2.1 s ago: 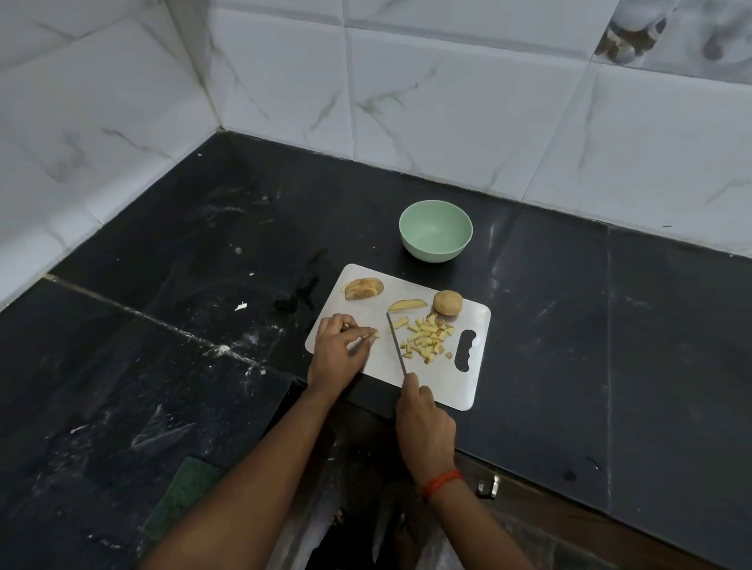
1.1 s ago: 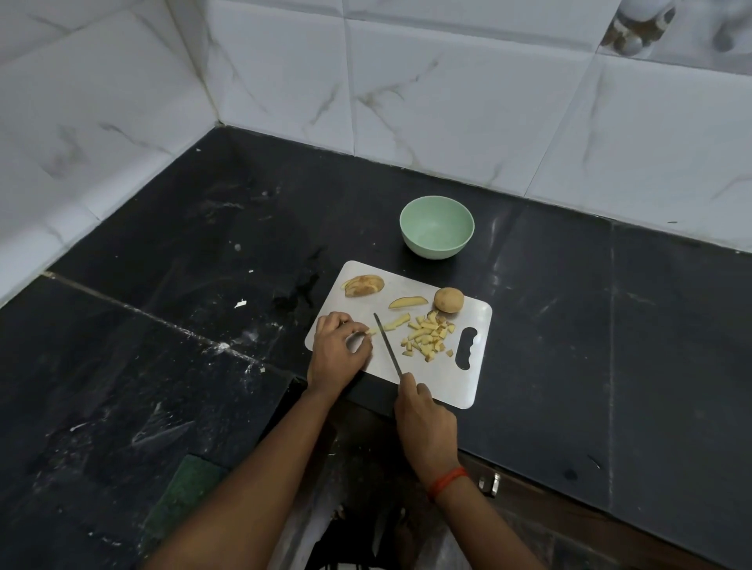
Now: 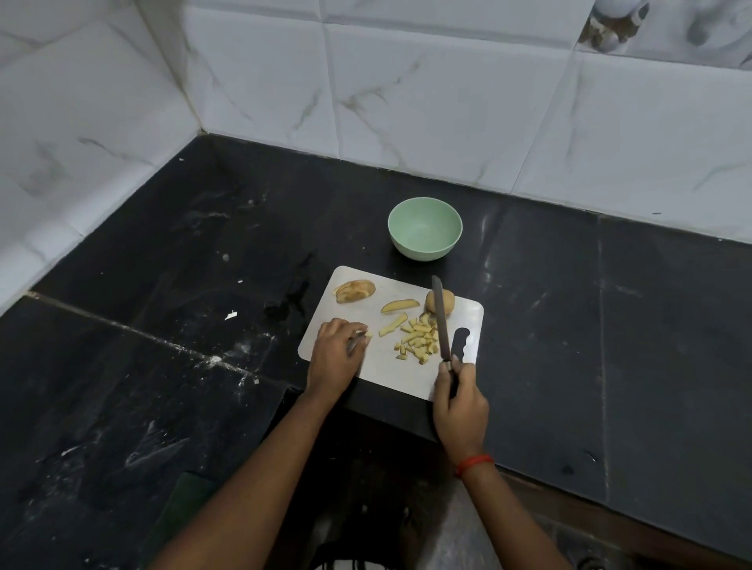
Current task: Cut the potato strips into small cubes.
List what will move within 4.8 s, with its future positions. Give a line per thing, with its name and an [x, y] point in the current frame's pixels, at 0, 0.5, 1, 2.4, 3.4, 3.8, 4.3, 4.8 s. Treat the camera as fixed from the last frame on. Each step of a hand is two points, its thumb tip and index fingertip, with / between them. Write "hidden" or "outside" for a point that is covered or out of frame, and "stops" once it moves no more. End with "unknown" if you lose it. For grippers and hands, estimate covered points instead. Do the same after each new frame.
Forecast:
kitchen knife with black handle: [444, 340] [448, 334] [451, 336] [416, 342] [416, 342] [384, 345] [380, 346] [377, 326]
pale potato wedge: [399, 306] [399, 306] [403, 303] [371, 324] [374, 335] stops
left hand: [366, 339]/[365, 329] [398, 327]/[410, 316] [396, 302]/[399, 294] [364, 324]/[366, 307] [370, 327]/[367, 330] [369, 331]/[372, 337] stops
right hand: [443, 368]/[445, 376] [447, 363]/[452, 371] [449, 363]/[453, 373] [414, 370]/[416, 380] [414, 369]/[415, 376] [385, 367]/[386, 374] [384, 378]/[382, 376] [384, 360]/[383, 340]

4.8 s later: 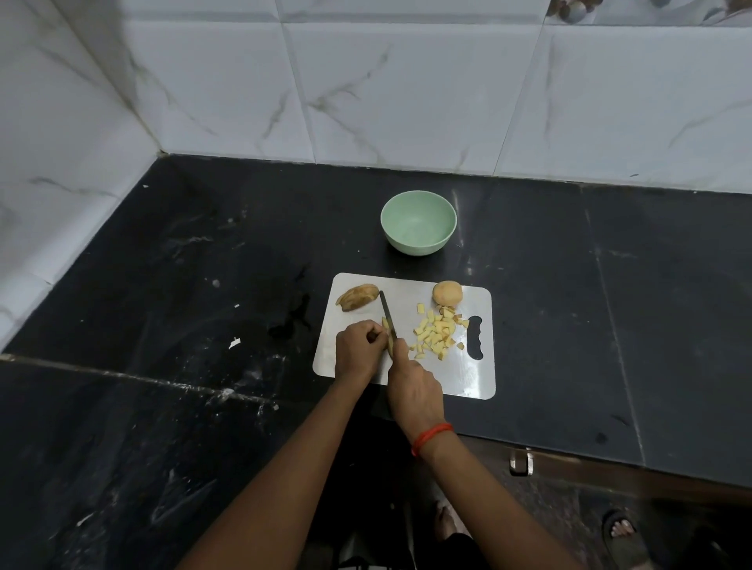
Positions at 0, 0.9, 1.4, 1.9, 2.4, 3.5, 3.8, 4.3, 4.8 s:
kitchen knife with black handle: [391, 329] [413, 353] [425, 353] [447, 339] [439, 338] [418, 356] [413, 357] [409, 359] [420, 367]
pale potato wedge: [388, 336] [378, 340] [378, 340] [378, 338] [396, 339] [399, 340] [397, 341] [403, 354] [388, 346]
thin potato strip: hidden [377, 353] [363, 345] hidden hidden hidden hidden [362, 342] [362, 342]
left hand: [386, 332]/[385, 342] [368, 335]/[369, 339] [356, 338]/[352, 325] [373, 333]/[374, 331] [388, 339]/[387, 335] [390, 343]/[390, 342] [391, 342]/[390, 340] [389, 354]/[388, 368] [372, 348]/[376, 359]
right hand: [405, 363]/[399, 342] [419, 377]/[424, 385] [433, 378]/[434, 388] [453, 364]/[456, 373] [447, 362]/[446, 370] [428, 393]/[431, 393] [425, 388]/[430, 393] [431, 421]/[428, 396] [432, 403]/[433, 401]

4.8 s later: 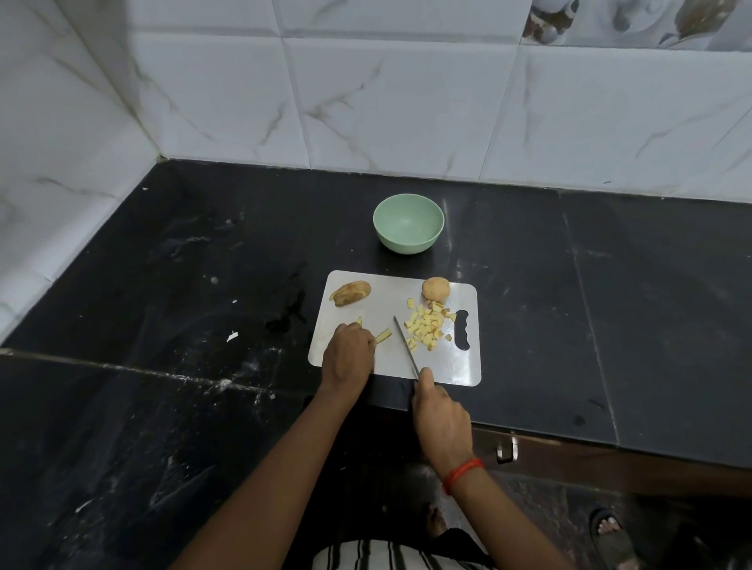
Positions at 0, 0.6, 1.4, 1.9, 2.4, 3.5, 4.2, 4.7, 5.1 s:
kitchen knife with black handle: [410, 356] [396, 342] [400, 360] [401, 358] [404, 370] [441, 341] [420, 341] [400, 343] [407, 343]
thin potato strip: [360, 321] [360, 321] [360, 321] [360, 321] [360, 321] [360, 321] [378, 332] [374, 333] [371, 333]
left hand: [365, 338]/[369, 350] [381, 332]/[381, 336] [380, 336]/[380, 344] [382, 340]/[382, 343] [381, 333]/[382, 337] [396, 322]/[402, 325] [382, 337]/[379, 329] stops
right hand: [422, 389]/[423, 388] [407, 368]/[410, 367] [424, 420]/[415, 392] [409, 389]/[417, 394] [423, 427]/[419, 404] [446, 356]/[446, 367] [425, 359]/[427, 367] [409, 365]/[413, 365] [413, 377]/[417, 372]

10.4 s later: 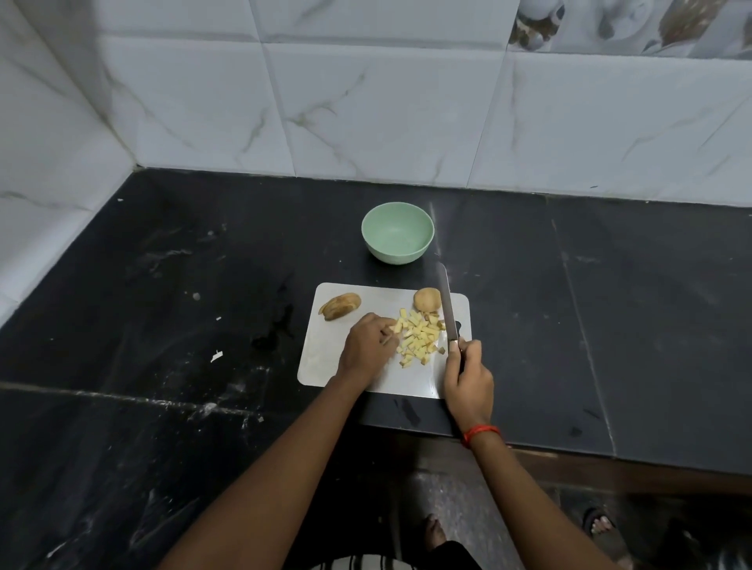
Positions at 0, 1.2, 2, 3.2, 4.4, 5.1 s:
kitchen knife with black handle: [451, 326] [451, 325] [450, 324] [395, 341] [384, 366] [410, 342]
potato slice with brown skin: hidden [356, 334] [384, 365] [373, 348] [371, 346] [377, 348]
left hand: [395, 334]/[393, 324] [344, 346]/[348, 335] [375, 357]/[368, 342] [370, 352]/[371, 339] [371, 352]/[367, 352] [380, 355]/[381, 335]
right hand: [456, 349]/[457, 358] [454, 349]/[457, 358] [454, 349]/[456, 358] [399, 362]/[402, 374] [403, 408]/[393, 391] [417, 361]/[423, 371]

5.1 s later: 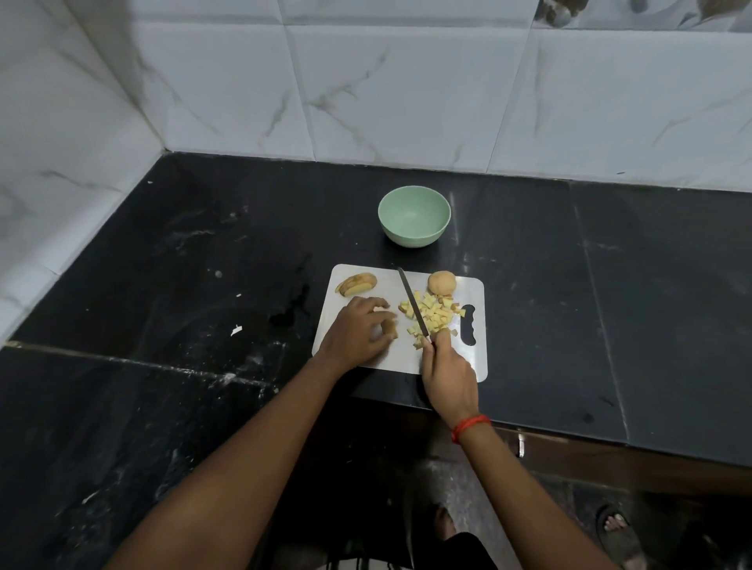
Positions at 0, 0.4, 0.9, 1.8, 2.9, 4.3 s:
kitchen knife with black handle: [422, 322] [424, 322] [417, 322] [401, 349] [400, 343] [433, 323]
left hand: [392, 334]/[394, 316] [391, 326]/[389, 320] [387, 329]/[381, 325] [387, 329]/[384, 325] [388, 332]/[385, 328] [379, 331]/[378, 316]
right hand: [429, 340]/[434, 351] [432, 345]/[436, 351] [425, 344]/[429, 352] [414, 386]/[412, 376] [412, 381]/[410, 369] [439, 346]/[445, 358]

